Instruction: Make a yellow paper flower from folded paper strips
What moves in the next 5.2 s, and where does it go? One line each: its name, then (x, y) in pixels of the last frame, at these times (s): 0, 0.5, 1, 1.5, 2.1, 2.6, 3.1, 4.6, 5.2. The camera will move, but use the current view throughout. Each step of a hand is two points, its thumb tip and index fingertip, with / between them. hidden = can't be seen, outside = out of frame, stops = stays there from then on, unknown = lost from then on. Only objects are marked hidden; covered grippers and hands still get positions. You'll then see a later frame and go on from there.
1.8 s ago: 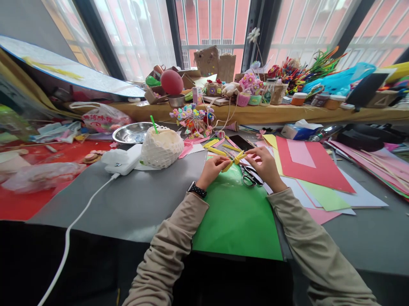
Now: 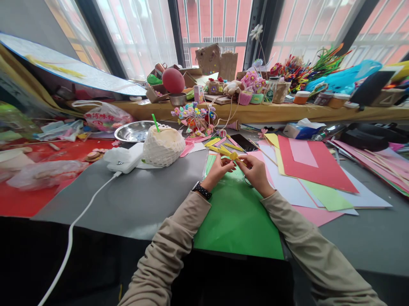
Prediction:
bundle of folded yellow paper strips: (234, 156) (233, 157) (233, 158) (233, 159) (231, 165) (231, 167) (231, 168) (232, 175) (232, 173)
left hand: (237, 163)/(231, 155) (226, 151)/(229, 156) (226, 151)/(233, 152) (229, 154)/(232, 155) (230, 155)/(234, 155) (233, 157)/(235, 158) (233, 160)/(235, 162) (238, 169)/(236, 177) (238, 165)/(237, 176)
right hand: (237, 161)/(237, 159) (237, 162)/(237, 160) (239, 163)/(235, 160) (239, 165)/(234, 163) (238, 164)/(241, 160) (237, 168)/(234, 167) (236, 170)/(234, 171) (237, 173)/(235, 177) (236, 174)/(237, 177)

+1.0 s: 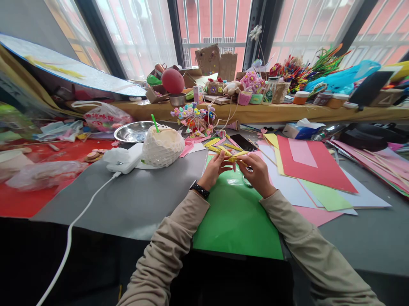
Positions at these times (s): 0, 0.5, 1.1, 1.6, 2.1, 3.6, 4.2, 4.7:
bundle of folded yellow paper strips: (233, 158) (232, 159) (231, 165) (230, 167) (231, 168) (232, 175) (232, 173) (231, 172)
left hand: (225, 151)/(232, 152) (228, 154)/(231, 155) (230, 155)/(233, 155) (232, 157)/(235, 158) (233, 160)/(235, 162) (237, 169)/(235, 177) (238, 165)/(236, 176) (236, 165)/(237, 173)
right hand: (239, 163)/(235, 160) (238, 165)/(234, 163) (237, 164)/(240, 160) (236, 168)/(233, 167) (235, 170)/(233, 171) (236, 173)/(234, 177) (236, 174)/(237, 177) (235, 169)/(238, 173)

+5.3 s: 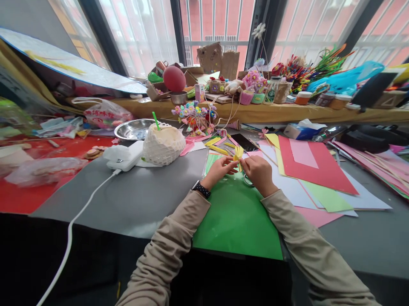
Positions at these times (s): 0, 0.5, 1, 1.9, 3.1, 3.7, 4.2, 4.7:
left hand: (238, 162)/(236, 162) (234, 162)/(235, 160) (234, 160)/(228, 152) (231, 158)/(231, 156) (237, 163)/(237, 160) (236, 162)/(235, 160) (237, 166)/(238, 162) (237, 164)/(237, 163)
right hand: (241, 160)/(246, 167) (237, 163)/(240, 167) (237, 164)/(239, 173) (239, 165)/(240, 173) (241, 162)/(241, 158) (240, 163)/(240, 160) stops

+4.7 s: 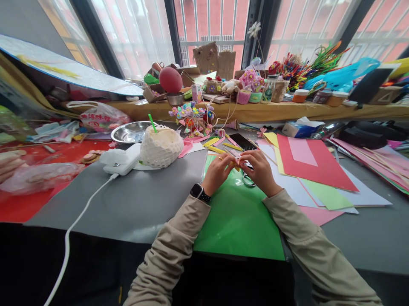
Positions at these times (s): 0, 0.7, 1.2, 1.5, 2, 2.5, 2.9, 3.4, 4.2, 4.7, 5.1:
bundle of folded yellow paper strips: (237, 165) (239, 178) (237, 184) stops
left hand: (236, 165)/(237, 163) (243, 169)/(238, 168) (241, 172)/(237, 169) stops
right hand: (240, 164)/(240, 163) (242, 165)/(243, 166) (240, 169)/(239, 172) stops

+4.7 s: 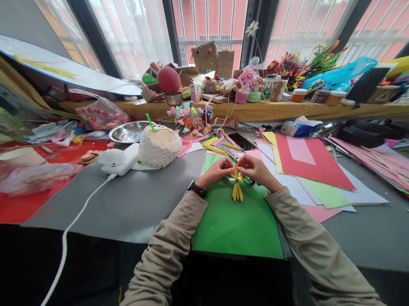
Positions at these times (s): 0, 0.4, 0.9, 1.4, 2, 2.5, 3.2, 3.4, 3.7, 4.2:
bundle of folded yellow paper strips: (237, 183) (236, 183) (239, 181) (240, 180) (241, 181) (241, 180) (239, 180) (240, 179) (239, 171) (237, 164)
left hand: (239, 170)/(232, 168) (238, 170)/(231, 168) (238, 169)/(232, 166) (238, 169)/(233, 167) (238, 172)/(232, 169) (237, 170)/(233, 166) (238, 170)/(231, 167) (237, 170)/(230, 166) (237, 164)/(233, 162) (234, 163)/(235, 162)

